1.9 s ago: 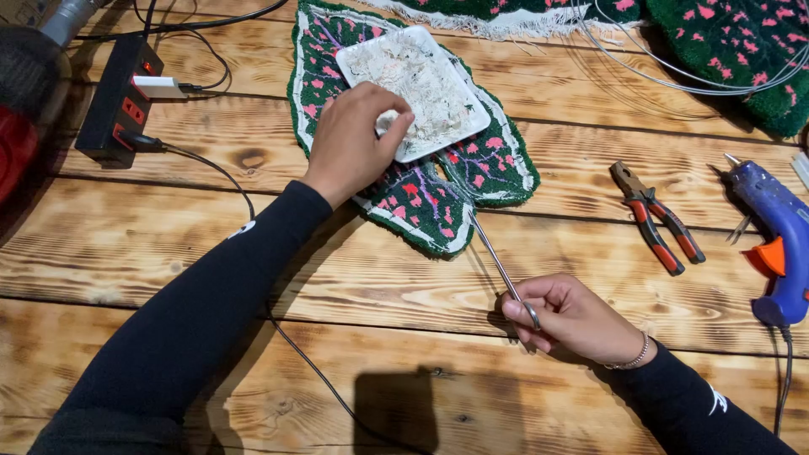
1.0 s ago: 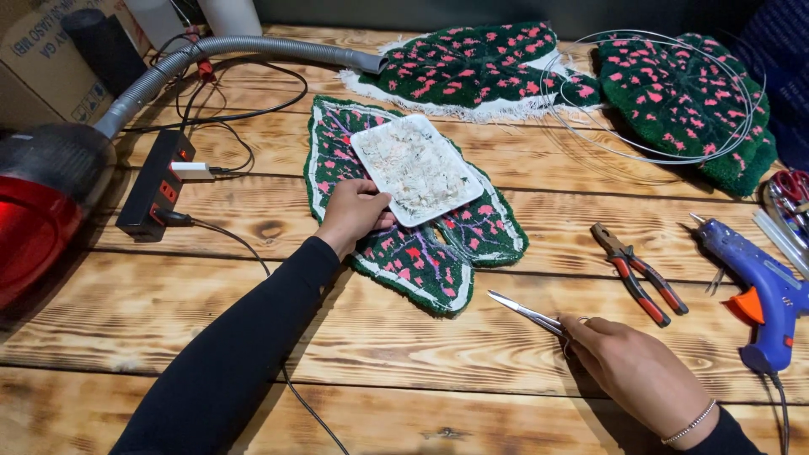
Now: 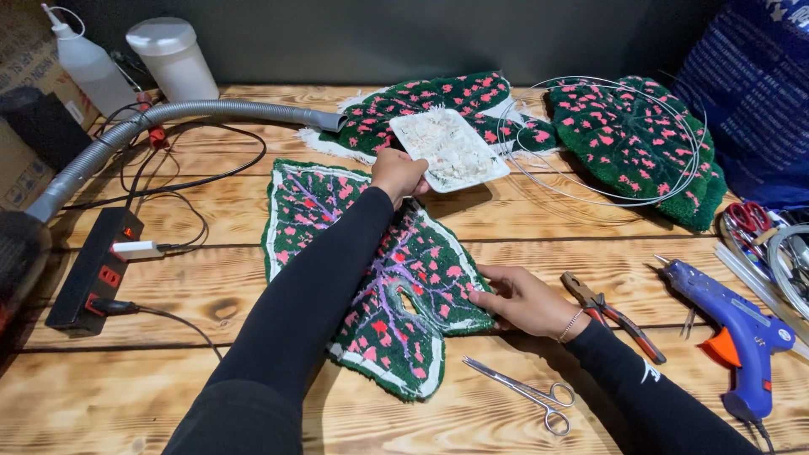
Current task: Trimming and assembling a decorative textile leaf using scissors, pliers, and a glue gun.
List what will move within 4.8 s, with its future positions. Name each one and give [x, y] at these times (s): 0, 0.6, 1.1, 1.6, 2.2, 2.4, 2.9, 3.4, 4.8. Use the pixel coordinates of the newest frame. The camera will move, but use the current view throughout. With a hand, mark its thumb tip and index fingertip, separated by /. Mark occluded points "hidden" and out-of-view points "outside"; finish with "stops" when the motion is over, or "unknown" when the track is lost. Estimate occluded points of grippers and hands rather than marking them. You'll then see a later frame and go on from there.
green tufted leaf with purple veins: [386, 272] [386, 272] [379, 282] [406, 219] [413, 308] [409, 313] [415, 313] [415, 311] [406, 305]
steel scissors: [525, 392] [525, 392] [517, 394] [579, 354] [581, 314] [578, 312] [561, 329] [527, 230] [612, 332]
left hand: [424, 163]/[423, 169] [398, 171]/[388, 177] [395, 226]/[375, 192] [390, 152]/[361, 123] [370, 399]/[377, 355] [378, 420]/[399, 367] [313, 269]/[288, 238] [325, 246]/[292, 274] [337, 211]/[340, 242]
right hand: [471, 297]/[459, 277] [542, 265]/[540, 261] [534, 413]/[530, 387] [568, 332]/[562, 342] [547, 300]/[567, 303] [544, 302]/[568, 304] [527, 338]/[540, 332] [506, 239]/[515, 250] [578, 326]/[566, 319]

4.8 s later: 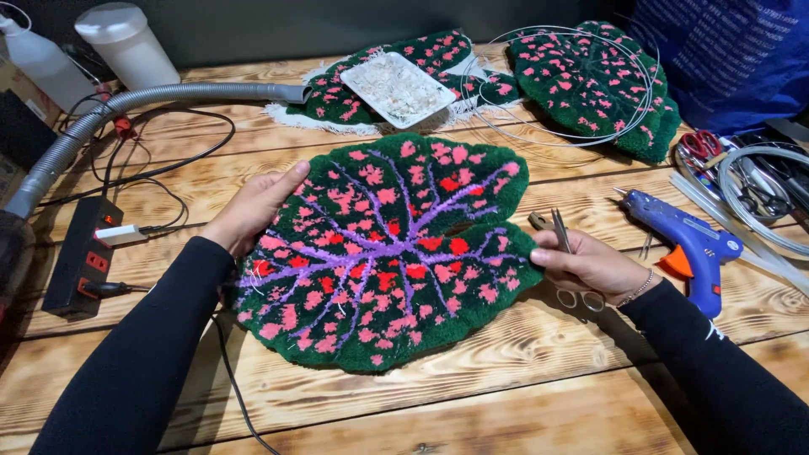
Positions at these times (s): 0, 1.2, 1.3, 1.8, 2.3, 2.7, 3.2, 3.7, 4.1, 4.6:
green tufted leaf with purple veins: [379, 253] [394, 201] [399, 215] [421, 244] [421, 234] [422, 237] [421, 246] [422, 255] [411, 254] [396, 134]
steel scissors: [565, 253] [532, 228] [530, 222] [538, 182] [545, 176] [549, 175] [545, 178] [539, 175] [530, 179] [558, 119]
left hand: [304, 169]/[311, 201] [279, 162]/[318, 178] [284, 172]/[327, 187] [319, 189]/[347, 188] [330, 206]/[348, 207] [327, 205]/[344, 187] [324, 208]/[342, 193] [324, 208]/[340, 197] [319, 211]/[333, 206] [274, 108]/[293, 84]
right hand: [538, 256]/[528, 253] [519, 184]/[508, 219] [516, 180]/[508, 205] [515, 162]/[514, 184] [508, 182]/[495, 152] [513, 179]/[502, 163] [509, 176]/[505, 177] [504, 175]/[508, 184] [495, 181]/[496, 186] [519, 105]/[511, 93]

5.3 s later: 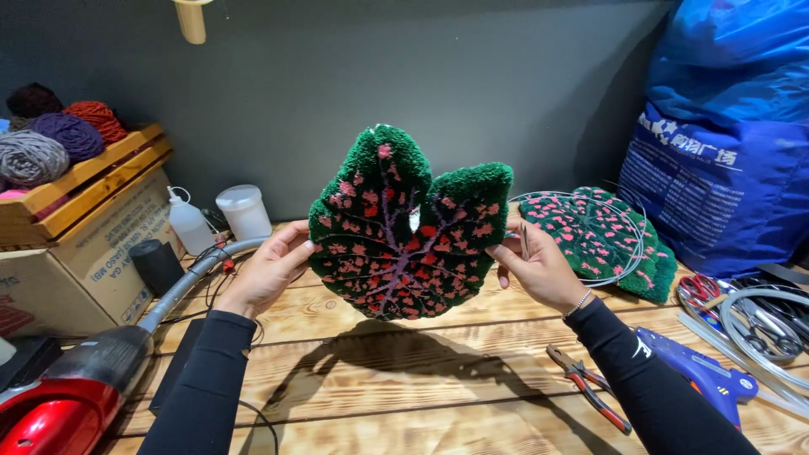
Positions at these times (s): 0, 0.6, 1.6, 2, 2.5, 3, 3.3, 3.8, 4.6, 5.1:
green tufted leaf with purple veins: [404, 238] [409, 246] [401, 372] [399, 387] [402, 383] [409, 372] [408, 371] [406, 365] [410, 368] [412, 383]
steel scissors: [525, 246] [524, 257] [485, 317] [439, 377] [446, 418] [405, 416] [382, 422] [357, 401] [381, 445] [495, 332]
left hand: [312, 244]/[324, 228] [324, 256]/[343, 236] [340, 325]/[351, 318] [343, 337]/[356, 332] [347, 336]/[356, 339] [335, 339]/[344, 337] [333, 340]/[342, 338] [330, 342]/[340, 338] [330, 342]/[339, 339] [338, 348]/[346, 345]
right hand: [493, 247]/[487, 236] [500, 249]/[503, 245] [468, 325]/[476, 337] [430, 405]/[424, 394] [438, 450]/[432, 442] [392, 436]/[387, 430] [378, 434]/[377, 428] [346, 411]/[356, 406] outside [480, 340]/[482, 340]

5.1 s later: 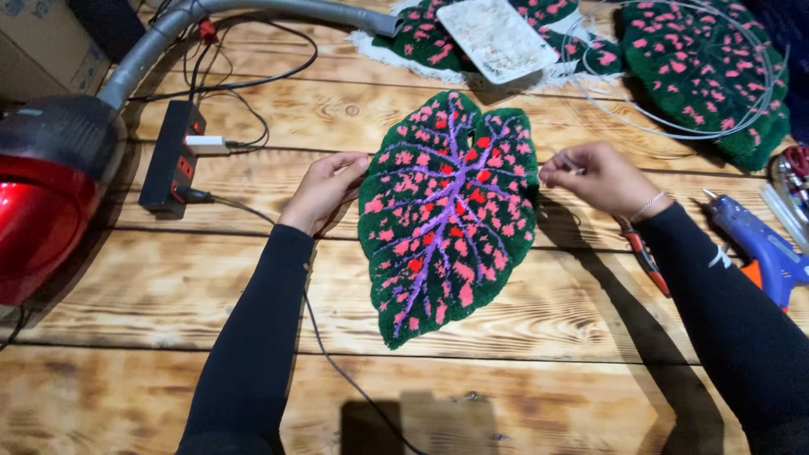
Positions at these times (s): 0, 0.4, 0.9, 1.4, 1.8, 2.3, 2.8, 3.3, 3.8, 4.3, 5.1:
green tufted leaf with purple veins: [447, 212] [450, 227] [449, 230] [391, 230] [398, 231] [414, 214] [413, 224] [425, 215] [483, 176] [485, 181] [514, 164]
steel scissors: [569, 171] [572, 56] [564, 73] [581, 142] [582, 201] [635, 231] [625, 249] [645, 246] [716, 209] [712, 225] outside
left hand: [364, 161]/[371, 158] [369, 177]/[374, 169] [391, 201]/[392, 181] [359, 166]/[369, 141] [387, 155]/[415, 135] [419, 126]/[451, 114] [476, 134]/[499, 126] [560, 266]/[535, 199] [600, 216]/[563, 144] [566, 215]/[502, 179] [668, 182]/[634, 132]
right hand: [546, 178]/[545, 178] [544, 76]/[550, 86] [548, 80]/[544, 93] [563, 146]/[553, 162] [550, 188]/[536, 207] [591, 213]/[574, 237] [575, 249]/[556, 254] [582, 257]/[553, 229] [603, 228]/[592, 202] [597, 228]/[597, 196] [662, 198]/[670, 151]

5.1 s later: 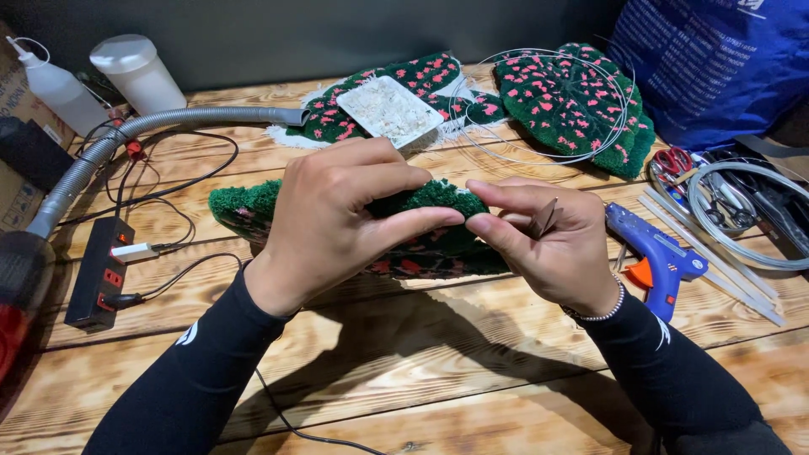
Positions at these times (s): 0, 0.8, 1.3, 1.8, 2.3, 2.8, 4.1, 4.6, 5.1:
green tufted leaf with purple veins: [373, 221] [344, 262] [343, 261] [346, 260] [354, 256] [347, 326] [383, 333] [380, 328] [383, 326]
steel scissors: [545, 221] [475, 296] [484, 284] [508, 292] stops
red and black pliers: [536, 256] [536, 256] [536, 256] [536, 256] [536, 256] [536, 256] [440, 212] stops
left hand: [449, 219]/[420, 187] [436, 346]/[426, 327] [445, 359]/[431, 334] [341, 224]/[323, 197] [294, 211]/[264, 223] [347, 235]/[330, 236] [410, 224]/[404, 230] stops
right hand: [480, 228]/[474, 192] [466, 318]/[455, 299] [490, 295]/[495, 291] [448, 327]/[444, 324] [482, 269]/[473, 259] [446, 229]/[432, 218] [466, 232]/[479, 219] [467, 240]/[483, 215] [469, 238]/[481, 218]

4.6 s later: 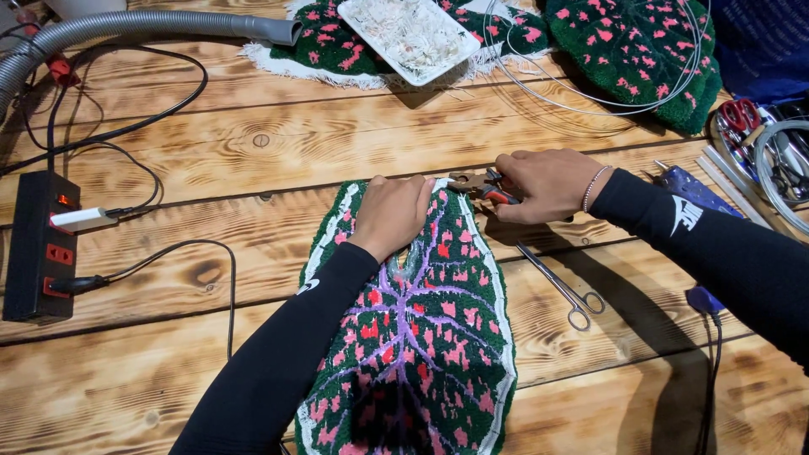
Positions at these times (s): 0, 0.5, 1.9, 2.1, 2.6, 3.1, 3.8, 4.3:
red and black pliers: [493, 188] [492, 185] [480, 222] [477, 222] [520, 205] [538, 206] [566, 208] hidden
left hand: [433, 182]/[420, 199] [433, 183]/[422, 200] [434, 183]/[420, 198] [434, 183]/[420, 197] [430, 179]/[426, 186] [424, 174]/[434, 182] [425, 163]/[438, 167] [419, 164]/[423, 172]
right hand: [502, 212]/[519, 180] [504, 209]/[515, 183] [468, 238]/[494, 234] [463, 237]/[488, 244] [514, 229]/[531, 214] [462, 186]/[448, 186] [460, 179]/[442, 160] [451, 160]/[435, 156]

